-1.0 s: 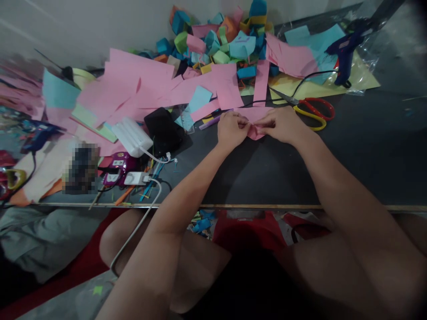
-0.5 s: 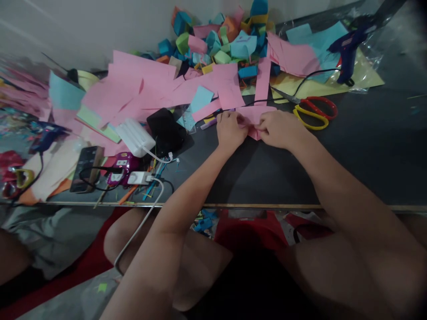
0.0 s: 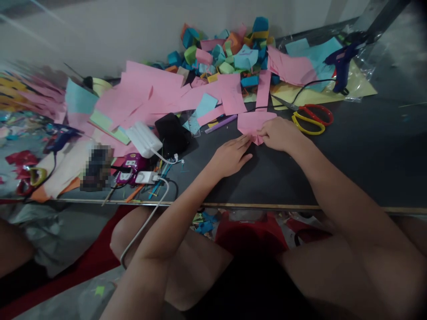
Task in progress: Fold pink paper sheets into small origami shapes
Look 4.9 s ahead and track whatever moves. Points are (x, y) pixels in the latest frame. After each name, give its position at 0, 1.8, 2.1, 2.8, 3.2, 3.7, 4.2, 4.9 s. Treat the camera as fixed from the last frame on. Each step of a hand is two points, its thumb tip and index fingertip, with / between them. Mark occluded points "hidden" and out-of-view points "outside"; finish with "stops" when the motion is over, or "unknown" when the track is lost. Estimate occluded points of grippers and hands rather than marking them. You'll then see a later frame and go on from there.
left hand: (249, 154)/(252, 141) (251, 158)/(257, 147) (252, 158)/(255, 145) (247, 146)/(247, 138) (251, 145)/(251, 144) (242, 135)/(239, 134) (252, 145)/(251, 132) (258, 156)/(256, 137)

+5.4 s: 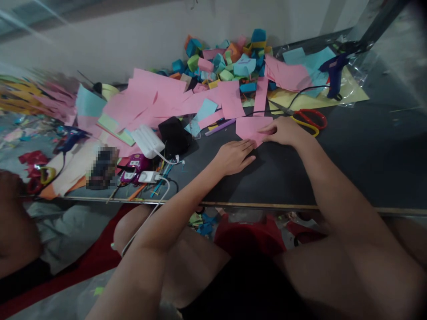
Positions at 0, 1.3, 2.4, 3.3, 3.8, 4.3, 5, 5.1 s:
folded pink origami paper: (254, 130) (260, 133) (245, 116) (252, 135) stops
left hand: (255, 157)/(255, 145) (249, 138)/(241, 126) (232, 115)/(232, 124) (248, 146)/(250, 148) (245, 149)/(255, 151) (246, 148)/(254, 147) (240, 151)/(251, 154) (240, 151)/(251, 155)

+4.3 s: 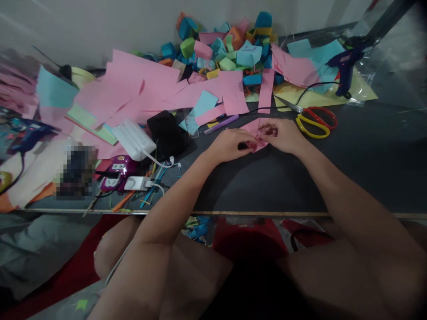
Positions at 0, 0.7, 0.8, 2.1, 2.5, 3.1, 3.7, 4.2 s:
left hand: (250, 149)/(259, 148) (244, 151)/(255, 155) (244, 152)/(256, 156) (246, 152)/(252, 154) (247, 152)/(251, 153) (249, 152)/(251, 153) (255, 145)/(256, 143) (256, 144)/(256, 136)
right hand: (260, 138)/(256, 132) (260, 136)/(257, 132) (261, 135)/(257, 132) (261, 133)/(256, 132) (258, 133)/(257, 131) (266, 136)/(285, 100) (259, 136)/(257, 134) (259, 136)/(256, 133)

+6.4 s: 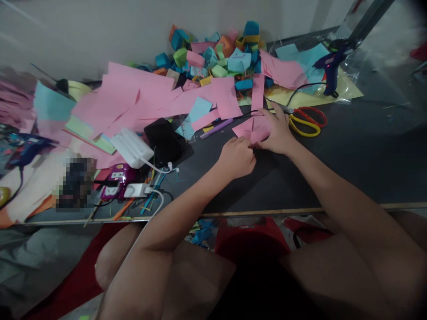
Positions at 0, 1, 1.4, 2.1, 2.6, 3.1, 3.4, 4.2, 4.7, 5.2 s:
folded pink origami paper: (252, 131) (252, 137) (253, 142) (253, 141) (253, 142) (250, 139) (251, 139) (252, 136) stops
left hand: (252, 154)/(248, 153) (241, 141)/(234, 144) (239, 139)/(247, 139) (239, 141)/(245, 141) (238, 141)/(244, 144) (246, 158)/(253, 136) (244, 153)/(247, 149) (249, 141)/(242, 142) (251, 143)/(248, 145) (255, 149)/(252, 144)
right hand: (252, 144)/(255, 112) (260, 138)/(251, 139) (254, 139)/(250, 138) (258, 135)/(253, 125) (258, 135)/(253, 122) (257, 137)/(253, 125) (259, 137)/(250, 132) (259, 146)/(250, 136) (255, 146)/(249, 132) (255, 143)/(249, 139)

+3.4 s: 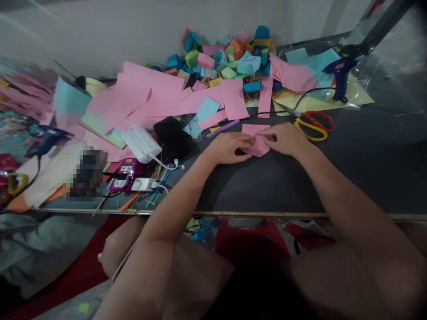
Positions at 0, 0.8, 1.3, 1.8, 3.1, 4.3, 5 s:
left hand: (249, 154)/(252, 150) (254, 142)/(247, 144) (256, 145)/(253, 147) (260, 151)/(257, 146) (272, 169)/(262, 142) (268, 164)/(255, 144) (260, 154)/(253, 150)
right hand: (265, 139)/(256, 134) (264, 148)/(255, 137) (260, 148)/(255, 134) (261, 145)/(254, 141) (262, 147)/(254, 139) (264, 149)/(256, 141) (264, 142)/(257, 135)

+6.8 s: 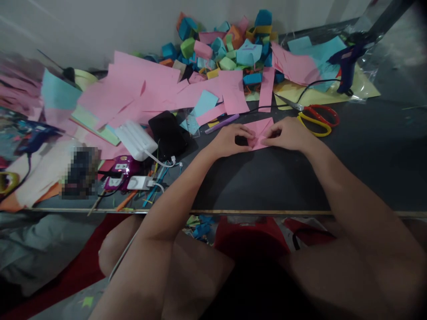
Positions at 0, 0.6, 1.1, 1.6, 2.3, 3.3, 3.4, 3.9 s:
left hand: (250, 149)/(254, 141) (254, 146)/(256, 140) (251, 146)/(255, 141) (254, 146)/(255, 143) (260, 152)/(256, 151) (275, 167)/(260, 158) (275, 167)/(259, 160) (256, 143)/(253, 143)
right hand: (262, 141)/(262, 141) (261, 141)/(262, 141) (260, 138)/(262, 141) (258, 138)/(263, 140) (259, 135)/(264, 136) (261, 145)/(266, 129) (266, 144)/(273, 128) (272, 140)/(270, 127)

